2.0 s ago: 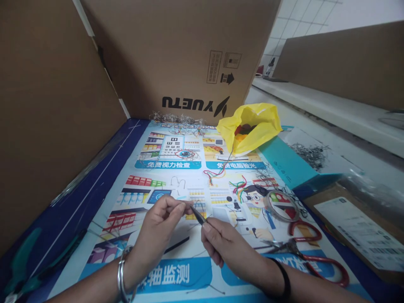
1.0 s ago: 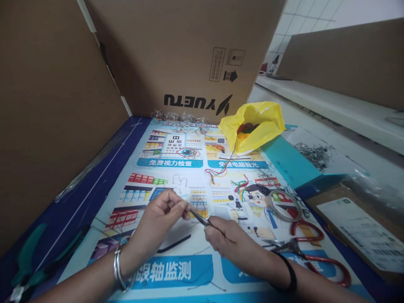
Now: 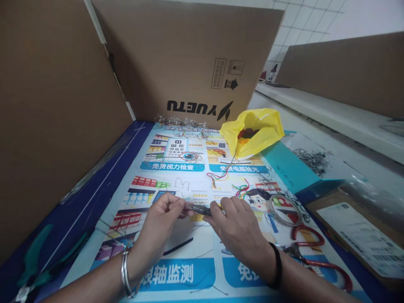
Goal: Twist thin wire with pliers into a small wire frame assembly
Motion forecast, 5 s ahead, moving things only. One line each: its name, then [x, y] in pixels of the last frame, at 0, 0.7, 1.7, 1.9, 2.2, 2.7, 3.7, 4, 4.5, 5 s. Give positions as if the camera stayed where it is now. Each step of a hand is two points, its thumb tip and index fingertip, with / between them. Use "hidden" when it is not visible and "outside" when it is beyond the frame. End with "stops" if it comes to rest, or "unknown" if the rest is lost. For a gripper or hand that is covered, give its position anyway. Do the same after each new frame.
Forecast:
needle-nose pliers with yellow-black handles: [204, 210] [205, 209] [206, 209] [206, 210] [206, 210] [205, 215] [204, 219] [204, 218] [204, 219] [205, 227]
thin silver wire piece: [186, 204] [189, 203] [189, 202] [188, 203] [189, 203] [192, 203] [193, 207] [193, 206] [193, 207] [192, 213]
left hand: [186, 199]/[184, 207] [186, 200]/[186, 208] [187, 200]/[185, 208] [187, 199]/[185, 207] [187, 199]/[184, 207] [185, 200]/[184, 203] [187, 206]/[189, 208] [186, 206]/[188, 210] [187, 208]/[190, 211] [191, 208]/[189, 213]
right hand: [208, 216]/[213, 209] [210, 212]/[213, 203] [208, 213]/[213, 205] [206, 215]/[213, 210] [207, 215]/[213, 211] [208, 221]/[210, 236] [206, 222]/[209, 241] [207, 222]/[208, 241] [206, 223]/[209, 243] [205, 232]/[216, 246]

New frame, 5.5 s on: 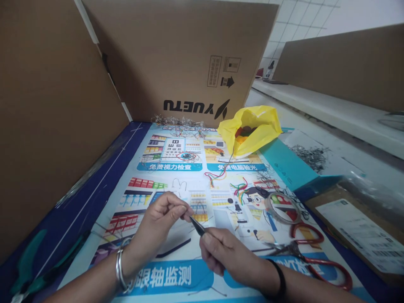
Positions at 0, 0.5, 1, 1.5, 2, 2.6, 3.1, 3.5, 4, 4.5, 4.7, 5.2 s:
needle-nose pliers with yellow-black handles: [201, 230] [201, 227] [201, 224] [199, 227] [199, 231] [198, 228] [199, 229] [202, 223] [203, 223] [203, 220] stops
thin silver wire piece: [189, 213] [189, 208] [189, 205] [184, 204] [180, 216] [182, 217] [184, 218] [187, 210] stops
right hand: [203, 234]/[206, 257] [206, 231]/[206, 260] [208, 227]/[208, 255] [204, 230]/[204, 257] [200, 238]/[206, 242] [202, 234]/[210, 230] [199, 236]/[207, 235] [203, 228]/[208, 233] [204, 229]/[211, 238] [205, 225]/[213, 238] [206, 223]/[212, 238] [208, 224]/[215, 221]

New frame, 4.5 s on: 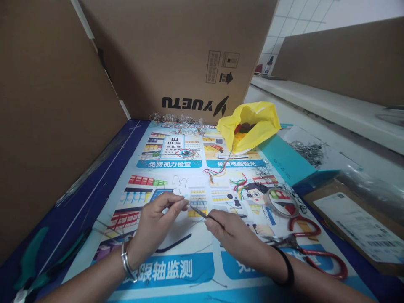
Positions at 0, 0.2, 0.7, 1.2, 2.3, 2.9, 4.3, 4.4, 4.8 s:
thin silver wire piece: [189, 204] [190, 203] [188, 203] [188, 209] stops
left hand: [185, 202]/[186, 203] [186, 205]/[186, 204] [183, 201]/[184, 203] [184, 203]/[185, 206] [184, 202]/[184, 208] stops
right hand: [206, 219]/[213, 232] [206, 218]/[213, 232] [209, 219]/[216, 216] [206, 222]/[213, 216] [205, 225]/[212, 219] [204, 225]/[211, 219] [204, 225]/[211, 218] [203, 225]/[211, 219] [202, 228]/[209, 225]

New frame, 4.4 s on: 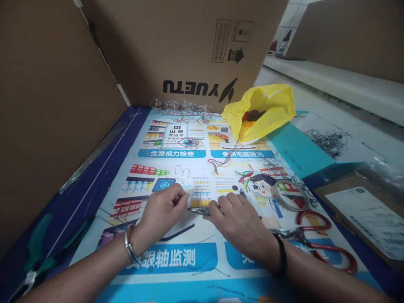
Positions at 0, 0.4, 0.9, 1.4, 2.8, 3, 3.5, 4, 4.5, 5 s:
left hand: [185, 195]/[183, 202] [186, 196]/[185, 201] [190, 195]/[190, 195] [187, 194]/[187, 199] [189, 196]/[189, 200] [190, 196]/[191, 199] [188, 199]/[193, 200] [187, 199]/[188, 202] [186, 198]/[185, 205] [189, 199]/[189, 201]
right hand: [207, 216]/[215, 211] [205, 219]/[213, 216] [208, 214]/[214, 213] [212, 213]/[216, 229] [209, 212]/[210, 233] [209, 211]/[210, 232] [210, 210]/[212, 233] [207, 214]/[213, 238] [207, 219]/[216, 234] [208, 219]/[217, 236]

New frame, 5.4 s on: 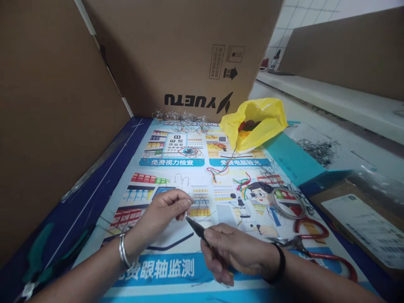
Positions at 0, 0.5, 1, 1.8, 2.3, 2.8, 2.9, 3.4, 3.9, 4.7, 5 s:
needle-nose pliers with yellow-black handles: [200, 231] [198, 235] [211, 213] [208, 211] [209, 210] [207, 213] [207, 214] [208, 215] [202, 219] stops
left hand: [190, 201]/[190, 205] [190, 207]/[189, 215] [186, 202]/[188, 208] [186, 197]/[184, 207] [190, 199]/[192, 206] [190, 201]/[188, 208] [190, 202]/[187, 209] stops
right hand: [207, 228]/[211, 261] [201, 235]/[209, 263] [213, 220]/[222, 229] [210, 216]/[217, 226] [210, 215]/[217, 225] [210, 218]/[217, 226] [210, 218]/[217, 226] [210, 220]/[216, 220] [205, 226]/[211, 222] stops

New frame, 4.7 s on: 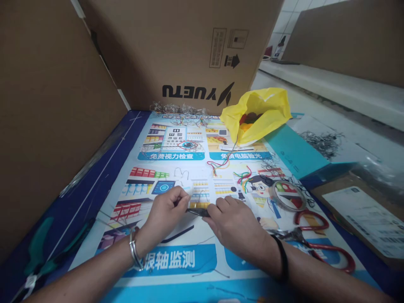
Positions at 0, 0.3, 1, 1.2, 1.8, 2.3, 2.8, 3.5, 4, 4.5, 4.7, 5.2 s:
needle-nose pliers with yellow-black handles: [203, 212] [203, 211] [207, 213] [207, 212] [206, 210] [205, 212] [203, 213] [201, 219] [210, 206] [210, 207] [210, 209] [209, 211]
thin silver wire piece: [189, 203] [189, 201] [189, 196] [190, 199] [191, 201] [192, 201] [190, 198] [189, 190] [191, 199] [191, 201] stops
left hand: [188, 197]/[185, 205] [189, 196]/[186, 205] [186, 190]/[186, 195] [187, 192]/[186, 197] [189, 196]/[188, 200] [190, 196]/[189, 201] [188, 193]/[186, 200] [184, 188]/[184, 195] [186, 191]/[183, 200] [189, 192]/[184, 201] stops
right hand: [207, 220]/[213, 217] [207, 217]/[214, 214] [211, 217]/[216, 223] [210, 217]/[216, 225] [210, 214]/[217, 224] [209, 215]/[218, 227] [206, 216]/[211, 234] [206, 221]/[210, 237] [212, 211]/[218, 208] [213, 212]/[219, 208] [212, 212]/[219, 207] [211, 214]/[219, 211]

